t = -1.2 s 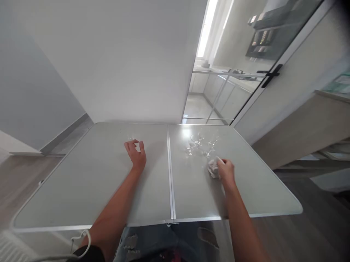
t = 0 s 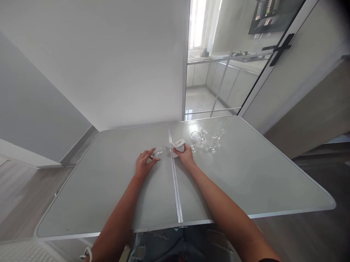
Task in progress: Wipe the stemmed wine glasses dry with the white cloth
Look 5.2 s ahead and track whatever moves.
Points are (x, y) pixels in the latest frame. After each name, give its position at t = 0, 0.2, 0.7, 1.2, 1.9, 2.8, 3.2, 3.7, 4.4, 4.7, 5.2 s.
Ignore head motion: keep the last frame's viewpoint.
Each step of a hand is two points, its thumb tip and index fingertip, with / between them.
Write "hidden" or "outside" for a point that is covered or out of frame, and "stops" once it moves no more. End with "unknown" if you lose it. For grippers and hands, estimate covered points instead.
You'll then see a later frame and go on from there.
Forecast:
white cloth: (178, 147) (175, 148) (168, 154) (170, 155) (172, 155) (171, 155) (171, 154) (172, 156) (160, 155) (170, 147) (168, 146)
clear stemmed wine glass: (159, 154) (164, 155) (164, 158) (166, 160) (168, 160) (168, 159) (168, 159) (169, 160) (165, 160) (172, 161) (161, 153)
left hand: (159, 158)/(156, 149) (163, 161)/(161, 151) (165, 163)/(163, 154) (166, 162)/(167, 164) (169, 162)/(169, 165) (172, 164)/(168, 159) (172, 163)/(169, 160) (167, 157)/(172, 168) (163, 164)/(164, 165) (171, 165)/(167, 161) (163, 158)/(161, 158)
right hand: (173, 149)/(176, 146) (171, 152)/(172, 148) (169, 154)/(167, 143) (173, 151)/(167, 148) (175, 148)/(170, 147) (175, 147)/(171, 146) (176, 147)/(173, 145) (177, 146)/(174, 145) (167, 162)/(162, 159) (179, 144)/(176, 147) (168, 161)/(164, 157)

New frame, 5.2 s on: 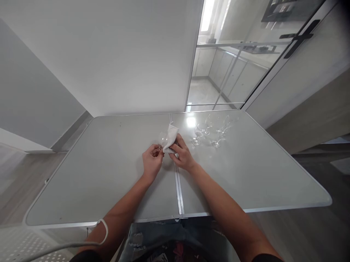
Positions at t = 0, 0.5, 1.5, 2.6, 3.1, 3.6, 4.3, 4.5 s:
white cloth: (171, 137) (171, 141) (166, 148) (166, 164) (167, 164) (167, 160) (171, 158) (170, 161)
clear stemmed wine glass: (164, 144) (167, 148) (162, 144) (158, 146) (158, 146) (149, 147) (161, 154) (160, 153)
left hand: (165, 149)/(163, 149) (170, 155)/(169, 155) (163, 150)/(162, 154) (157, 148)/(160, 139) (156, 150)/(159, 138) (163, 150)/(148, 140) (170, 157)/(156, 147) (169, 155)/(155, 146)
right hand: (170, 153)/(166, 149) (175, 146)/(169, 144) (166, 148)/(164, 145) (161, 158)/(160, 162) (163, 152)/(163, 160) (167, 146)/(164, 148) (166, 149)/(168, 149) (164, 152)/(165, 151)

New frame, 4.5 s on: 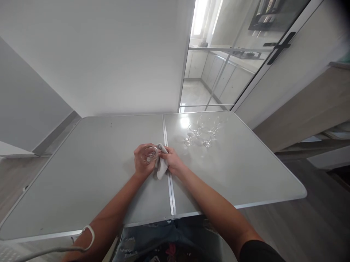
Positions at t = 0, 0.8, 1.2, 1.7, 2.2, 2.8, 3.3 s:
white cloth: (162, 162) (164, 159) (159, 153) (231, 153) (226, 152) (180, 168) (175, 168)
clear stemmed wine glass: (151, 154) (146, 145) (154, 148) (250, 146) (232, 138) stops
left hand: (161, 156)/(147, 147) (156, 149)/(146, 138) (161, 156)/(155, 138) (157, 146)/(150, 155) (160, 148)/(152, 155) (152, 147)/(145, 156) (162, 171)/(150, 170)
right hand: (157, 153)/(158, 152) (157, 153)/(157, 149) (160, 157)/(157, 155) (228, 141)/(228, 141) (224, 142)/(227, 144) (176, 158)/(182, 162) (164, 170)/(165, 167)

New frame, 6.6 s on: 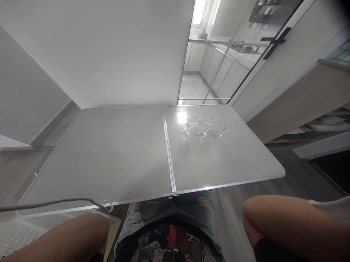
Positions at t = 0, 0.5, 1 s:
white cloth: hidden (216, 151) (198, 151)

